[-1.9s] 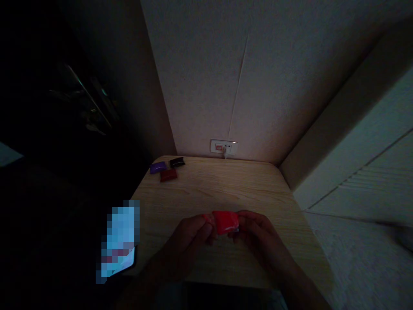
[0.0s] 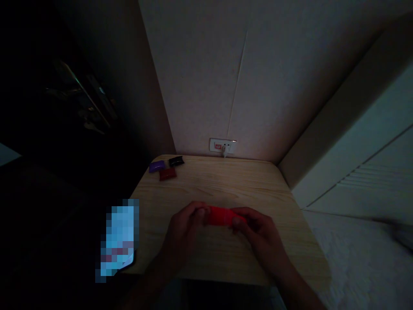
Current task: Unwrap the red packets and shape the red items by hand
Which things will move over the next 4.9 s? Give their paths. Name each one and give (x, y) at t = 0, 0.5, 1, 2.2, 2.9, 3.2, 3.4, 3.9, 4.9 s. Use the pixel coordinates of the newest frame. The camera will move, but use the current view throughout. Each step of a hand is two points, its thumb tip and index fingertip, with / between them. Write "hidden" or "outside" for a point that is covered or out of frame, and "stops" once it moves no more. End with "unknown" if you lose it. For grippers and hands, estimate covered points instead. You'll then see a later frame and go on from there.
red modeling clay: (221, 216) (222, 221) (225, 216) (225, 224) (225, 212) (226, 216) (223, 225) (220, 220) (221, 228)
clear plastic wrapper: (215, 215) (214, 222) (214, 215) (216, 224) (217, 210) (215, 216) (216, 223) (213, 218) (212, 224)
left hand: (205, 210)/(210, 211) (212, 227)/(202, 236) (210, 220)/(209, 235) (209, 222)/(208, 225) (210, 204)/(210, 210) (214, 222)/(209, 235) (220, 236)/(206, 240) (210, 211)/(206, 227) (208, 215)/(209, 223)
right hand: (231, 218)/(227, 216) (232, 220)/(229, 219) (234, 217)/(230, 220) (232, 230)/(230, 220) (233, 213)/(230, 214) (230, 215)/(227, 216) (234, 225)/(228, 229) (229, 223)/(229, 229) (224, 236)/(222, 239)

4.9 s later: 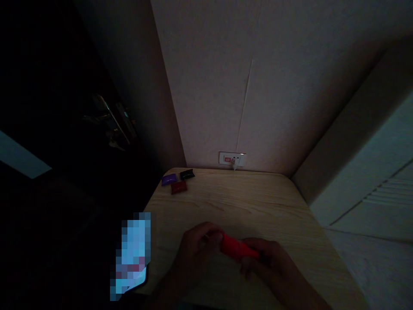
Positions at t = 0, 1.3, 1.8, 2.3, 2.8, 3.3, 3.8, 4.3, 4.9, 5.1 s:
red modeling clay: (236, 247) (232, 252) (235, 247) (240, 264) (241, 265) (239, 263) (242, 256) (241, 256) (237, 207) (233, 205)
clear plastic wrapper: (226, 242) (226, 252) (226, 246) (229, 262) (231, 263) (227, 260) (228, 247) (232, 246) (237, 194) (235, 193)
left hand: (221, 232)/(223, 241) (239, 268)/(237, 252) (239, 256)/(233, 243) (251, 299)/(243, 262) (247, 284)/(242, 253) (244, 288)/(235, 244) (221, 242)/(222, 244) (231, 236)/(229, 238) (248, 210)/(246, 216) (242, 202)/(239, 205)
right hand: (239, 257)/(237, 260) (237, 248)/(235, 260) (240, 256)/(233, 248) (247, 274)/(238, 260) (241, 280)/(234, 262) (242, 278)/(237, 263) (248, 264)/(245, 256) (250, 249)/(242, 239) (236, 197)/(241, 204) (236, 196)/(237, 200)

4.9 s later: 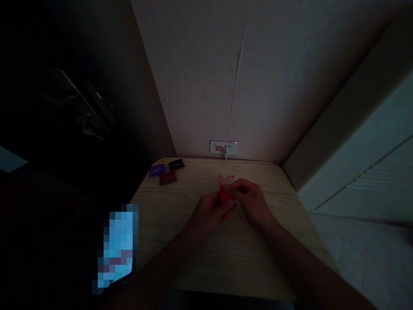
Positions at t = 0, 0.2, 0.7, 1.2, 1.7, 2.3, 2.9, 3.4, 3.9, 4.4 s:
red modeling clay: (225, 197) (222, 195) (229, 197) (219, 189) (221, 191) (217, 179) (222, 185) (223, 184) stops
clear plastic wrapper: (225, 184) (224, 183) (229, 200) (229, 189) (229, 192) (224, 190) (226, 198) stops
left hand: (236, 199)/(234, 206) (231, 192)/(228, 195) (235, 201)/(231, 194) (226, 191)/(218, 184) (220, 186)/(212, 177) (226, 189)/(224, 184) (230, 199)/(222, 185) (230, 197)/(222, 184) (231, 196)/(227, 185) (228, 197)/(220, 187)
right hand: (224, 186)/(230, 194) (225, 186)/(226, 190) (230, 186)/(236, 194) (233, 183)/(235, 189) (232, 181)/(235, 195) (228, 187)/(229, 192) (227, 200)/(231, 205) (225, 198)/(230, 203) (227, 199)/(237, 199) (226, 197)/(226, 203)

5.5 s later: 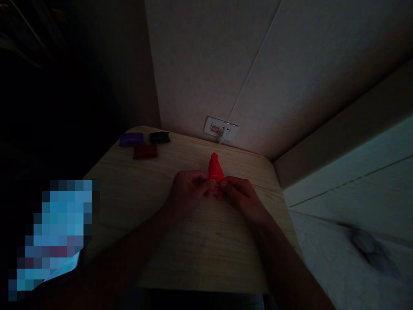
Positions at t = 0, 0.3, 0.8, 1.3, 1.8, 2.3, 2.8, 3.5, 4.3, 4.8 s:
red modeling clay: (216, 169) (221, 170) (214, 168) (209, 167) (200, 171) (202, 171) (207, 174) (214, 171) (213, 166) (219, 168)
clear plastic wrapper: (216, 185) (212, 185) (213, 188) (213, 182) (212, 187) (211, 192) (210, 198) (214, 186) (215, 182) (218, 185)
left hand: (216, 181)/(214, 188) (210, 180)/(213, 189) (221, 178)/(218, 181) (218, 180)/(214, 175) (224, 185)/(205, 187) (223, 189)/(211, 183) (214, 172)/(219, 174) (219, 183)/(211, 189) (216, 184)/(208, 190) (214, 184)/(211, 195)
right hand: (220, 181)/(215, 191) (218, 185)/(218, 193) (217, 187)/(220, 194) (217, 186)/(220, 189) (231, 176)/(229, 181) (226, 178)/(226, 186) (209, 196)/(209, 204) (220, 182)/(216, 192) (219, 183)/(212, 191) (215, 186)/(223, 192)

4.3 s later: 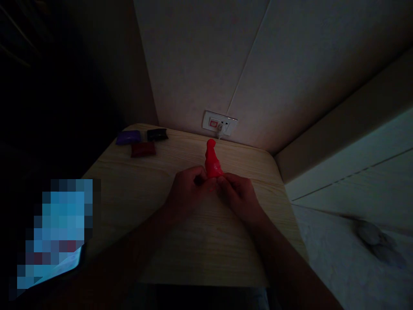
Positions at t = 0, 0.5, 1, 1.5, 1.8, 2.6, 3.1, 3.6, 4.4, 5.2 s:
red modeling clay: (212, 162) (218, 164) (215, 162) (212, 162) (212, 161) (218, 166) (215, 169) (213, 167) (207, 170) (204, 168)
clear plastic wrapper: (215, 178) (218, 181) (218, 178) (214, 176) (216, 176) (217, 183) (215, 186) (214, 188) (216, 186) (219, 187)
left hand: (216, 179)/(207, 187) (214, 180)/(211, 191) (215, 180)/(213, 190) (214, 179)/(206, 190) (216, 180)/(214, 191) (220, 182)/(220, 180) (218, 183)/(219, 187) (219, 185)/(211, 191) (213, 166)/(215, 166) (209, 161)/(209, 169)
right hand: (218, 179)/(212, 187) (214, 182)/(223, 188) (219, 177)/(220, 183) (218, 179)/(215, 190) (220, 176)/(214, 181) (216, 184)/(216, 187) (216, 186)/(220, 190) (217, 186)/(217, 196) (216, 189)/(220, 188) (215, 187)/(220, 197)

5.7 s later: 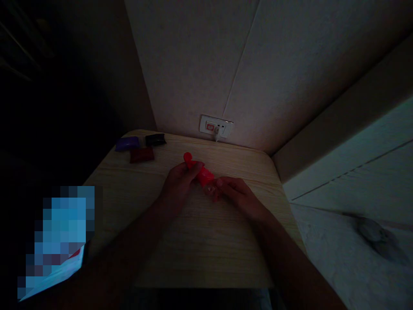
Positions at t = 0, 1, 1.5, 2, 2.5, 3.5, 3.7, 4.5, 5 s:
clear plastic wrapper: (214, 189) (220, 182) (218, 186) (219, 185) (218, 184) (225, 178) (223, 177) (221, 183) (221, 183)
left hand: (202, 163)/(203, 168) (203, 164)/(203, 169) (206, 166)/(203, 169) (201, 161)/(202, 167) (202, 161)/(201, 165) (207, 167)/(202, 166) (205, 166)/(201, 166) (204, 167)/(197, 165) (203, 167)/(196, 164)
right hand: (216, 183)/(213, 193) (213, 190)/(213, 198) (222, 178)/(221, 176) (222, 175)/(224, 182) (214, 182)/(216, 192) (219, 177)/(225, 190) (218, 179)/(223, 188) (220, 174)/(222, 183) (220, 173)/(219, 182)

